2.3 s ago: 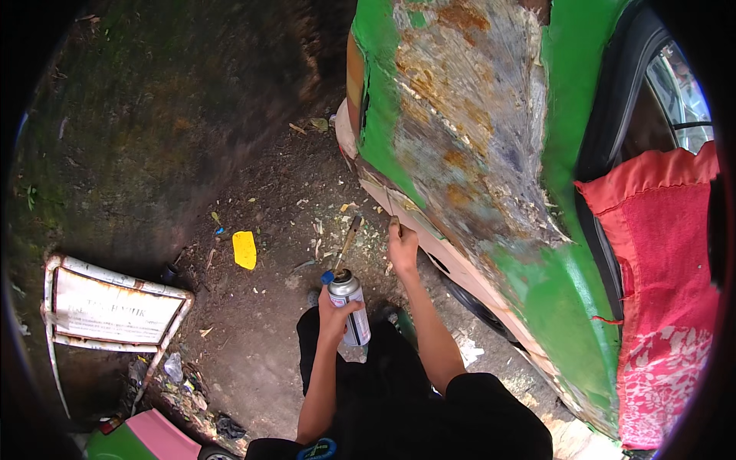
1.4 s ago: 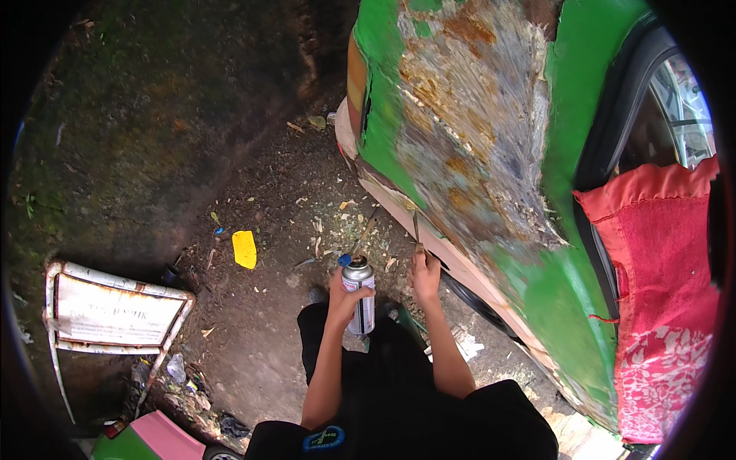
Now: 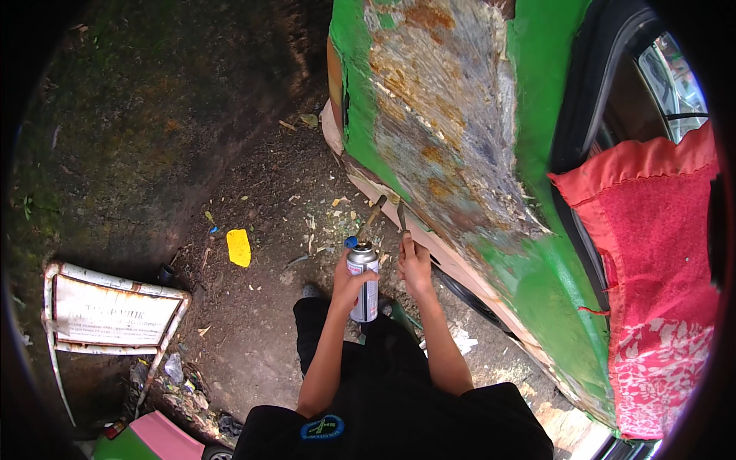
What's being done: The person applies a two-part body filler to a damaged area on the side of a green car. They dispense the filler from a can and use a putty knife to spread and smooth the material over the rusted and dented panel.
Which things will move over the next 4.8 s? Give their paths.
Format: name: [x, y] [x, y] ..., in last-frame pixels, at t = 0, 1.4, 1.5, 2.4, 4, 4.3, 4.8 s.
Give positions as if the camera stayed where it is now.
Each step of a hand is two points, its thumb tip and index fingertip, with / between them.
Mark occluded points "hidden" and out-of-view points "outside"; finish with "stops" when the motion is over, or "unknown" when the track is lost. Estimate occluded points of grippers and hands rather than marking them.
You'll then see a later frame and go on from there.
butane canister with torch nozzle: [363, 279] [330, 275] [329, 277] [333, 287] stops
putty knife with wooden handle: [404, 225] [389, 215] [397, 218] [394, 219] [375, 206] [380, 200] [372, 206]
left hand: [375, 277]/[365, 251] [339, 269]/[324, 250] [337, 271]/[323, 252] [343, 283]/[329, 262] [347, 293]/[332, 270] stops
right hand: [407, 234]/[403, 251] [385, 222]/[382, 237] [395, 227]/[389, 242] [388, 227]/[384, 244] [377, 213]/[377, 225] [378, 212]/[376, 222] [364, 205]/[363, 220]

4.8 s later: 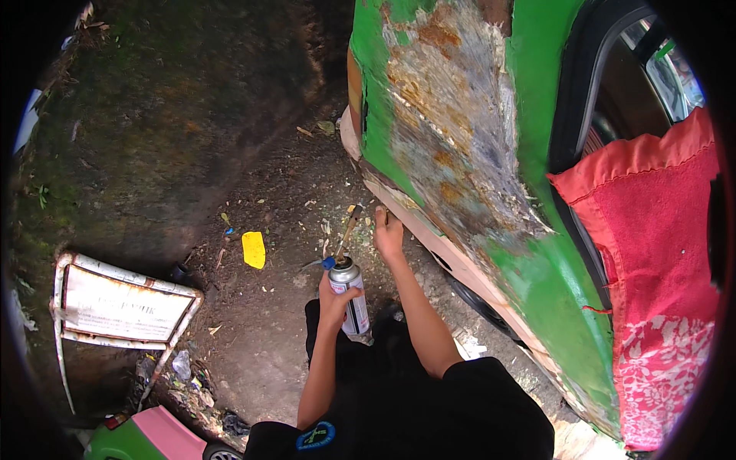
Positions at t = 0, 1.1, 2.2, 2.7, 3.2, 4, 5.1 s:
butane canister with torch nozzle: [350, 292] [355, 270] [355, 266] [338, 268] [333, 277] [345, 276] [334, 293]
putty knife with wooden handle: [385, 212] [413, 234] [408, 219] [402, 209] [414, 219] [399, 214] [396, 209]
left hand: [359, 291]/[346, 269] [369, 267]/[365, 248] [367, 265]/[364, 243] [349, 263]/[340, 239] [343, 273]/[332, 252] [356, 275]/[349, 251] [345, 291]/[337, 270]
right hand: [377, 211]/[377, 225] [413, 242]/[407, 259] [411, 221]/[403, 240] [405, 209]/[402, 228] [416, 221]/[414, 242] [402, 215]/[404, 239] [399, 215]/[397, 233]

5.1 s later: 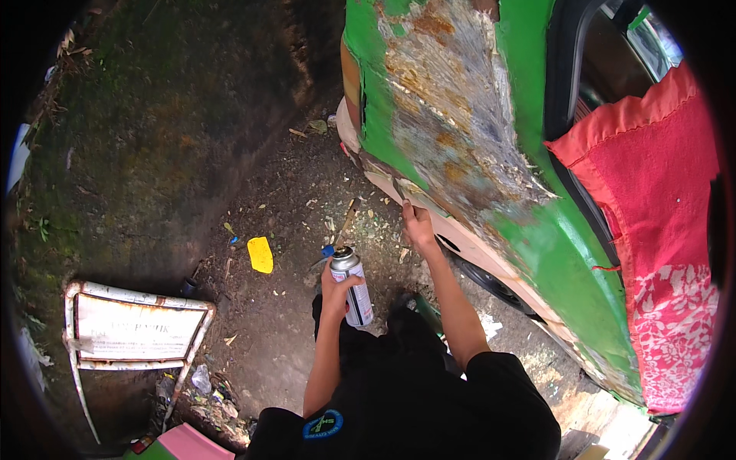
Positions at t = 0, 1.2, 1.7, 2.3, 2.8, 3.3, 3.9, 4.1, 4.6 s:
butane canister with torch nozzle: [351, 283] [358, 279] [354, 273] [355, 263] [350, 258] [347, 264] [346, 270] [354, 275] [375, 273]
putty knife with wooden handle: [403, 195] [401, 198] [397, 195] [397, 194] [387, 188] [396, 193] [383, 189] [416, 239] [432, 235]
left hand: [361, 280]/[351, 260] [369, 276]/[361, 255] [364, 270]/[356, 249] [363, 258]/[356, 240] [359, 254]/[350, 234] [355, 260]/[349, 241] [356, 266]/[347, 246] [364, 272]/[357, 252] [386, 268]/[380, 253]
right hand: [406, 201]/[406, 219] [403, 199]/[400, 218] [400, 200]/[400, 217] [398, 201]/[401, 217] [387, 194]/[389, 210] [392, 197]/[394, 210] [389, 198]/[390, 216] [415, 238]/[413, 256] [433, 247]/[430, 262]

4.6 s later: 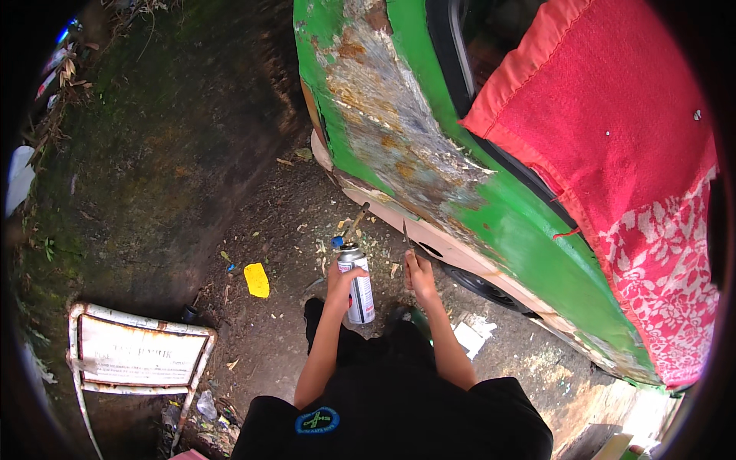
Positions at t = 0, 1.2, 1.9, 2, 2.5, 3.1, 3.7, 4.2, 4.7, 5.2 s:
butane canister with torch nozzle: [355, 279] [349, 267] [338, 265] [332, 267] [324, 264] [323, 281] [336, 284] [362, 281] [368, 276] [369, 275]
putty knife with wooden handle: [407, 240] [395, 224] [392, 196] [388, 196] [387, 206] [385, 223] [394, 231] [398, 230] [403, 218] [405, 213]
left hand: [364, 274]/[359, 261] [358, 259]/[356, 247] [347, 259]/[340, 244] [342, 260]/[333, 243] [329, 257]/[321, 240] [332, 276]/[321, 257] [344, 278]/[332, 259] [372, 275]/[365, 259] [378, 269]/[371, 255] [380, 266]/[372, 254]
right hand: [409, 251]/[408, 266] [394, 233]/[396, 245] [392, 206]/[402, 200] [396, 207]/[401, 198] [391, 209]/[403, 209] [386, 239]/[394, 232] [397, 251]/[403, 242] [403, 242]/[407, 245] [409, 227]/[413, 231] [409, 221]/[422, 218]

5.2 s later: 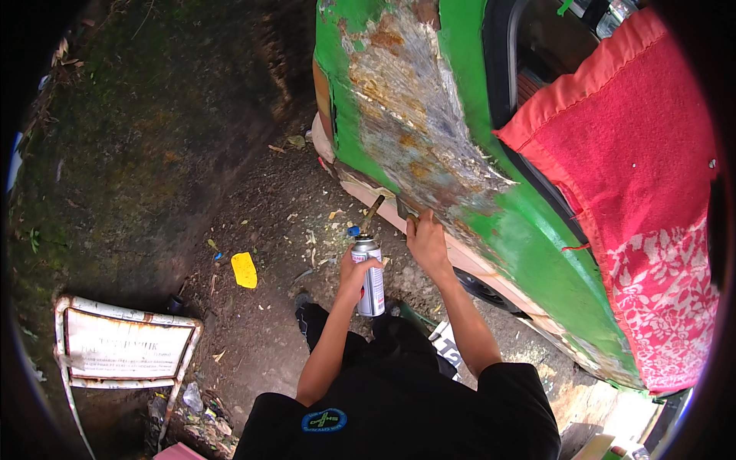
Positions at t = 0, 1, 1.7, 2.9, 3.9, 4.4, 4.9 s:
butane canister with torch nozzle: [367, 273] [365, 270] [334, 266] [340, 272] [366, 280] stops
putty knife with wooden handle: [406, 210] [403, 207] [399, 200] [388, 208] [408, 215] [404, 212] [400, 209]
left hand: [379, 264]/[370, 251] [375, 264]/[368, 250] [343, 258]/[332, 241] [349, 268]/[340, 249] [377, 275]/[369, 257] stops
right hand: [410, 219]/[423, 217] [404, 214]/[415, 210] [398, 205]/[411, 205] [390, 222]/[399, 216] [412, 226]/[419, 223] [408, 217]/[419, 217] [405, 213]/[416, 214]

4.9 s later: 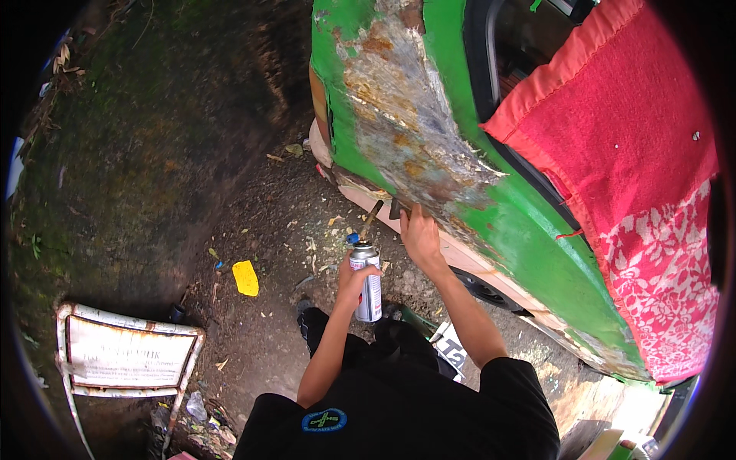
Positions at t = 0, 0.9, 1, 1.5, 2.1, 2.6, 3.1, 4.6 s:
butane canister with torch nozzle: [366, 277] [340, 268] [341, 263] [345, 264] [340, 273] [349, 278] [364, 277] [361, 271]
putty knife with wooden handle: [398, 209] [395, 212] [396, 210] [400, 214] [368, 214] [391, 220] stops
left hand: [377, 272]/[369, 256] [346, 259]/[332, 243] [348, 255]/[334, 238] [353, 255]/[340, 239] [349, 265]/[332, 249] [359, 272]/[347, 255] [373, 270]/[366, 255] [371, 264]/[364, 248]
right hand: [403, 213]/[414, 215] [401, 214]/[410, 217] [402, 214]/[410, 217] [407, 218]/[413, 225] [363, 215]/[373, 213] [395, 236]/[402, 230] [394, 237]/[395, 239] [394, 227]/[389, 242]

